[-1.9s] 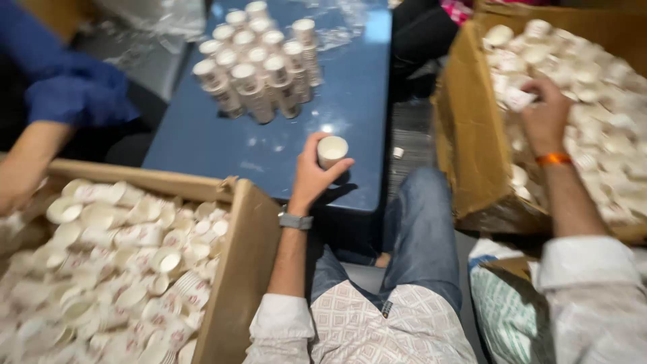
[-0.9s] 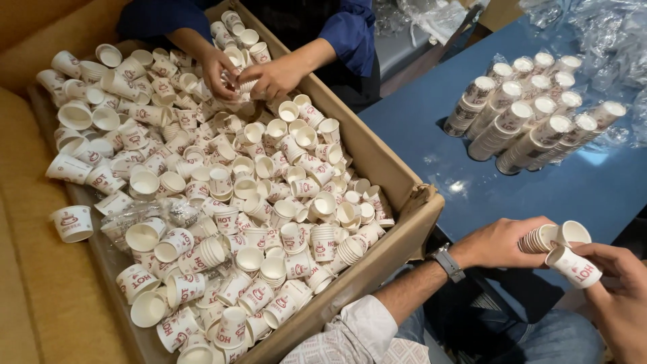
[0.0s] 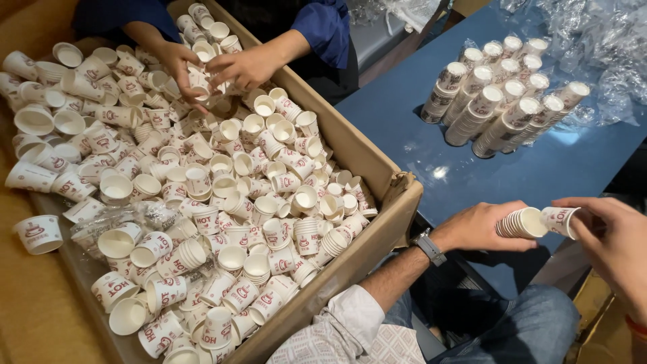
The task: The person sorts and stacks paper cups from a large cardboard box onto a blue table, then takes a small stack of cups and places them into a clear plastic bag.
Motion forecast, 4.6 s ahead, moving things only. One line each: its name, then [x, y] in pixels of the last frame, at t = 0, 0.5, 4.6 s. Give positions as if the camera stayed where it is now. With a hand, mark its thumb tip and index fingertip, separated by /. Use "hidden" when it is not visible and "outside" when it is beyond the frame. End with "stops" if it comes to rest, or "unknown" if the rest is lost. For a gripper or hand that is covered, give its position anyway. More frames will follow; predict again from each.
right hand: [574, 212]/[567, 200] [556, 216]/[547, 212] [602, 246]/[604, 244]

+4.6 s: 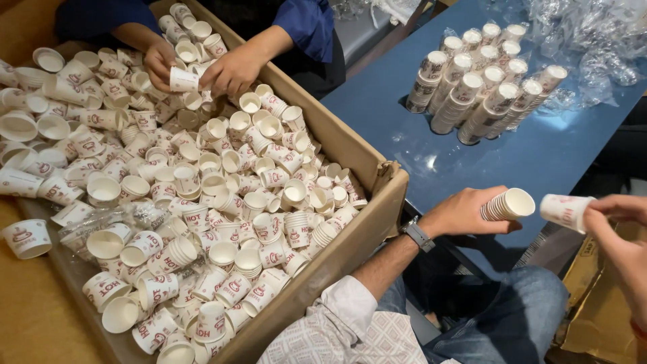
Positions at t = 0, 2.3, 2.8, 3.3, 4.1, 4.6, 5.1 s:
few nested paper cups: hidden hidden hidden hidden outside [550, 198] hidden
left hand: [515, 230]/[513, 205] [518, 230]/[511, 208] [515, 226]/[512, 202] [511, 228]/[510, 201] [513, 236]/[512, 191] [517, 236]/[519, 182] [513, 223]/[519, 180]

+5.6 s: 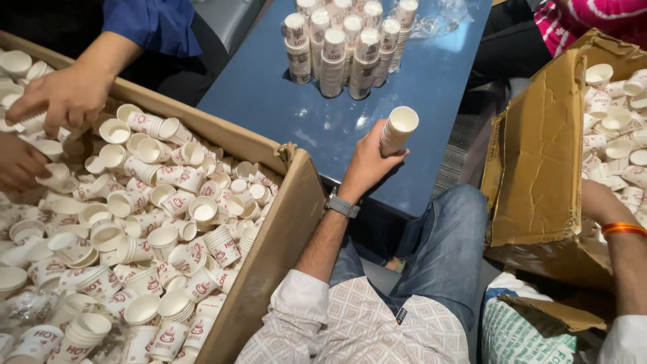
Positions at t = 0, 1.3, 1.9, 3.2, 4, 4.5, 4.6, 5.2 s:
stack of white paper cups: [397, 131] [402, 141] [393, 132] [399, 135] [406, 126] [403, 143] stops
clear plastic bag: hidden hidden hidden [429, 29] [445, 76] [400, 243] [393, 251] [410, 245]
left hand: [410, 151]/[397, 122] [409, 154]/[400, 129] [404, 153]/[401, 138] [410, 157]/[396, 135] [414, 152]/[389, 104] [369, 223]/[381, 208] [376, 247]/[380, 230] [410, 255]/[408, 227]
right hand: [551, 196]/[552, 190] [395, 130]/[400, 119] [378, 139]/[388, 128] [426, 67]/[435, 45] [443, 96]/[452, 82] [415, 257]/[422, 240] [402, 279]/[413, 255] [430, 263]/[443, 243]

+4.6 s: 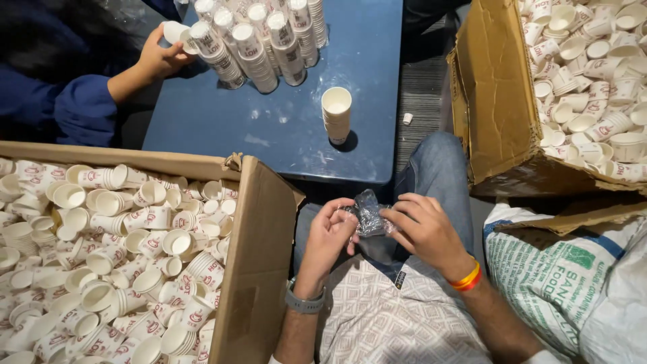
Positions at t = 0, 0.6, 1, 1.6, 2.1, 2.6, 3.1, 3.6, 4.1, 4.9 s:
stack of white paper cups: [337, 115] [337, 115] [337, 115] [337, 115] [337, 115] [337, 115] [343, 94] [363, 143] [364, 171] [356, 210]
clear plastic bag: [367, 214] [380, 203] [387, 207] [414, 209] [490, 252] [354, 219] [323, 189] [360, 218] [371, 235] [362, 251]
left hand: [351, 216]/[352, 199] [384, 212]/[373, 187] [394, 224]/[390, 194] [394, 222]/[385, 207] [423, 288]/[391, 242] [400, 234]/[347, 179] [351, 202]/[324, 174] [360, 227]/[370, 191] [374, 236]/[386, 201] [334, 209]/[369, 191]
right hand: [384, 238]/[386, 212] [408, 214]/[414, 190] [391, 221]/[394, 202] [413, 235]/[424, 228] [536, 340]/[531, 326] [366, 209]/[361, 184] [329, 122]/[345, 89] [348, 195]/[344, 141] [363, 176]/[358, 114] [359, 198]/[355, 192]

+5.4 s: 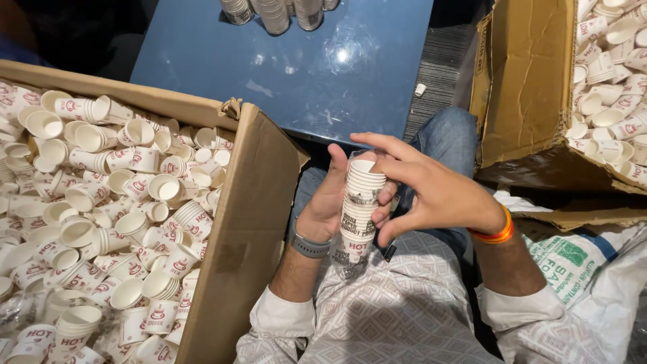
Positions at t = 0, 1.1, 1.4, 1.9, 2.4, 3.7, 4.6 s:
stack of white paper cups: [362, 205] [389, 175] [389, 184] [381, 182] [392, 177] [384, 232] [386, 91]
clear plastic bag: [359, 217] [390, 187] [388, 191] [380, 188] [395, 187] [386, 232] [386, 93]
left hand: [329, 144]/[389, 165] [372, 202]/[387, 147] [406, 202]/[401, 161] [400, 206]/[391, 163] [376, 162]/[385, 164] [378, 183]/[381, 175] [338, 119]/[331, 97]
right hand: [380, 239]/[355, 175] [400, 200]/[400, 184] [396, 200]/[403, 185] [400, 189]/[403, 179] [401, 175]/[405, 166] [405, 188]/[401, 184] [368, 116]/[382, 86]

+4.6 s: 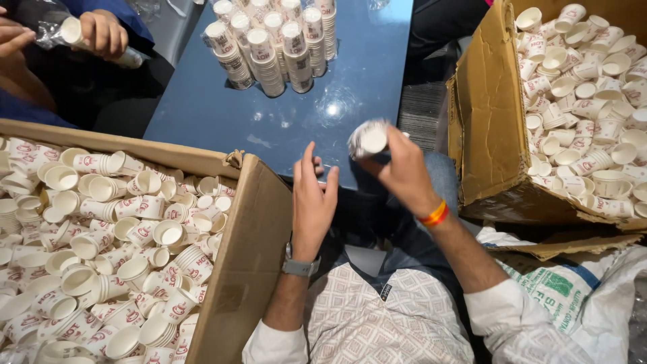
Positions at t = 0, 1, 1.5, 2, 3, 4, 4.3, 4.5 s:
stack of white paper cups: [370, 141] [332, 71] [341, 69] [354, 38] [335, 45] stops
clear plastic bag: [370, 143] [332, 71] [341, 69] [354, 38] [335, 45] stops
white printed paper cup: hidden hidden hidden hidden hidden [557, 128] [351, 137] [343, 144]
left hand: [330, 163]/[324, 145] [337, 131]/[331, 128] [338, 132]/[336, 131] [338, 138]/[335, 141] [349, 161]/[348, 158] [369, 221]/[366, 214] [331, 180]/[327, 174] [275, 200]/[268, 193]
right hand: [356, 161]/[368, 135] [343, 102]/[358, 99] [345, 104]/[360, 106] [341, 75]/[360, 79] [534, 192]/[534, 193] [551, 144]/[569, 130] [355, 160]/[331, 147] [359, 161]/[335, 147]

